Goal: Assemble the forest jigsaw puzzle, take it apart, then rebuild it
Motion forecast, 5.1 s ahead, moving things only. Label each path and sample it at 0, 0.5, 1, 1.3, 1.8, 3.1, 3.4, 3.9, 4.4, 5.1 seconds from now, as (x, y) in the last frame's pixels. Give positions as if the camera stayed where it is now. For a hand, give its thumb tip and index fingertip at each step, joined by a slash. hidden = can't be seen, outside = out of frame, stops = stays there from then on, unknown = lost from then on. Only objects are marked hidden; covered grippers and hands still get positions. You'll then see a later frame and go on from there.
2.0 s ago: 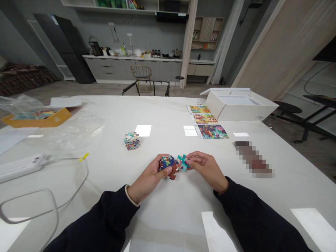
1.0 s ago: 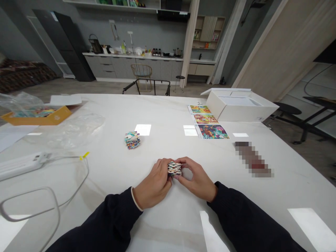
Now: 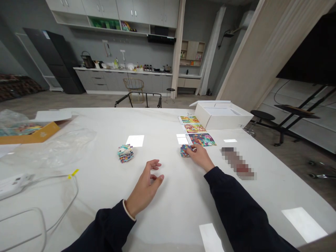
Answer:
teal and beige corner puzzle piece: (124, 149) (124, 149) (124, 149) (124, 149) (126, 147) (127, 149) (128, 149) (138, 151) (181, 200) (198, 202)
left hand: (161, 174)/(159, 163) (161, 174)/(159, 164) (161, 174)/(160, 164) (134, 157)/(118, 139) (127, 160)/(122, 144) (130, 155)/(128, 141) (128, 153)/(128, 147) (141, 158)/(137, 147) (183, 217)/(182, 199) (194, 210)/(197, 203)
right hand: (186, 149)/(188, 151) (181, 155)/(188, 144) (183, 154)/(188, 143) (181, 154)/(190, 141) (187, 148)/(195, 139) (186, 149)/(194, 140) (186, 149)/(194, 140) (187, 148)/(194, 140) (178, 177)/(180, 180) (186, 173)/(189, 174)

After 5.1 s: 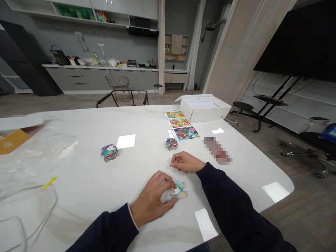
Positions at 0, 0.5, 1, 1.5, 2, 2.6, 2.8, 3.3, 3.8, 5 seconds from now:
teal and beige corner puzzle piece: (180, 190) (188, 191) stops
white rabbit puzzle piece: (109, 149) (109, 149) (109, 149) (109, 149) (109, 151) (169, 184) (180, 194) stops
left hand: (176, 197)/(178, 191) (185, 200)/(184, 188) (188, 205)/(187, 193) (107, 152)/(100, 142) (108, 153)/(110, 148) (169, 190)/(172, 180) (182, 206)/(184, 196) (179, 206)/(182, 199) (177, 203)/(182, 198) (107, 152)/(104, 143)
right hand: (169, 165)/(173, 166) (172, 163)/(178, 164) (173, 162)/(178, 163) (172, 161)/(178, 164) (172, 162)/(177, 165) (173, 170)/(179, 168) (184, 186)/(188, 177) (187, 194)/(189, 180) (186, 195)/(189, 181) (173, 160)/(185, 163)

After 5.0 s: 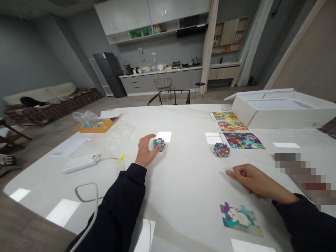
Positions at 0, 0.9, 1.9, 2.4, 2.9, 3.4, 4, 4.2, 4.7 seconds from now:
teal puzzle piece with purple flower: (159, 142) (157, 142) (214, 208) (216, 211) (217, 212) stops
left hand: (158, 144)/(156, 136) (159, 145)/(153, 138) (216, 221)/(218, 208) (217, 229)/(221, 220) (215, 228)/(221, 222) (216, 227)/(222, 220) (189, 172)/(188, 165) (160, 143)/(158, 137) (157, 145)/(157, 141)
right hand: (224, 171)/(243, 179) (224, 171)/(241, 180) (239, 219)/(236, 203) (239, 221)/(236, 203) (238, 219)/(235, 201) (237, 219)/(236, 202) (229, 206)/(238, 200) (227, 204)/(239, 198) (227, 203)/(238, 197)

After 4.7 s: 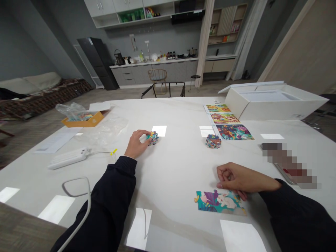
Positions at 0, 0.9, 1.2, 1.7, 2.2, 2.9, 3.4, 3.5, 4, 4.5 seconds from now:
puzzle piece with yellow flower: (151, 136) (191, 198) (192, 198) stops
corner puzzle piece with blue leaves: hidden (155, 136) (155, 136) (155, 136) (151, 136) (161, 143) (179, 197) stops
left hand: (150, 139)/(150, 134) (190, 207)/(194, 202) (191, 209)/(196, 205) (192, 210)/(197, 210) (152, 139)/(150, 133) (161, 148)/(160, 141) (175, 205)/(183, 200) (175, 206)/(182, 202) (174, 208)/(182, 204) (179, 206)/(185, 203)
right hand: (216, 190)/(226, 185) (218, 194)/(225, 186) (219, 200)/(224, 185) (219, 200)/(224, 185) (211, 182)/(226, 179) (211, 180)/(225, 179) (214, 190)/(224, 182) (217, 196)/(224, 184) (218, 197)/(223, 184) (219, 198)/(223, 184)

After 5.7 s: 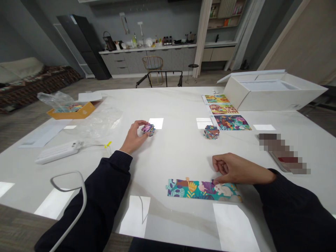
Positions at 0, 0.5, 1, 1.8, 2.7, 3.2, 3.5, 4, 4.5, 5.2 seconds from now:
pink owl puzzle piece: (148, 128) (153, 131) (198, 163) (228, 173) (224, 162) stops
left hand: (148, 133)/(147, 123) (157, 137)/(153, 126) (205, 173)/(199, 155) (213, 208)/(225, 196) (211, 209)/(222, 200) (213, 209)/(223, 202) (169, 140)/(170, 137) (149, 131)/(145, 121) stops
right hand: (214, 185)/(220, 173) (213, 183)/(220, 173) (205, 160)/(204, 162) (226, 170)/(231, 171) (220, 159)/(226, 160) (219, 163)/(224, 159) (223, 171)/(223, 159) (219, 163)/(225, 158) (217, 158)/(224, 160) (217, 158)/(224, 160)

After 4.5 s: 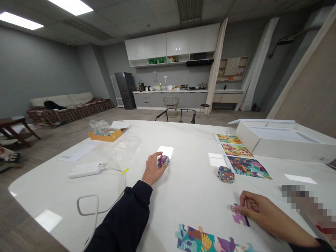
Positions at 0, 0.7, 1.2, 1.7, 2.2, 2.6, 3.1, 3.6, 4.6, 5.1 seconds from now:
pink owl puzzle piece: (240, 215) (240, 214) (240, 214) (240, 214) (240, 214) (240, 214) (240, 214) (240, 214) (235, 209) (234, 207)
purple puzzle piece with navy edge: (163, 160) (163, 160) (195, 180) (212, 200) (214, 197) (209, 196) (220, 211) (222, 210) (243, 228) (243, 227)
left hand: (164, 164)/(163, 154) (164, 163)/(162, 153) (194, 189)/(192, 171) (205, 209)/(213, 188) (209, 207)/(212, 190) (212, 207)/(209, 189) (215, 219)/(215, 206) (216, 219)/(220, 209) (244, 240)/(249, 240) (233, 237)/(250, 241)
right hand: (234, 208)/(243, 212) (233, 207)/(243, 212) (231, 193)/(241, 202) (217, 200)/(220, 203) (216, 201)/(219, 205) (218, 201)/(214, 204) (219, 195)/(215, 199) (229, 192)/(227, 193) (236, 212)/(239, 207) (237, 209)/(238, 205)

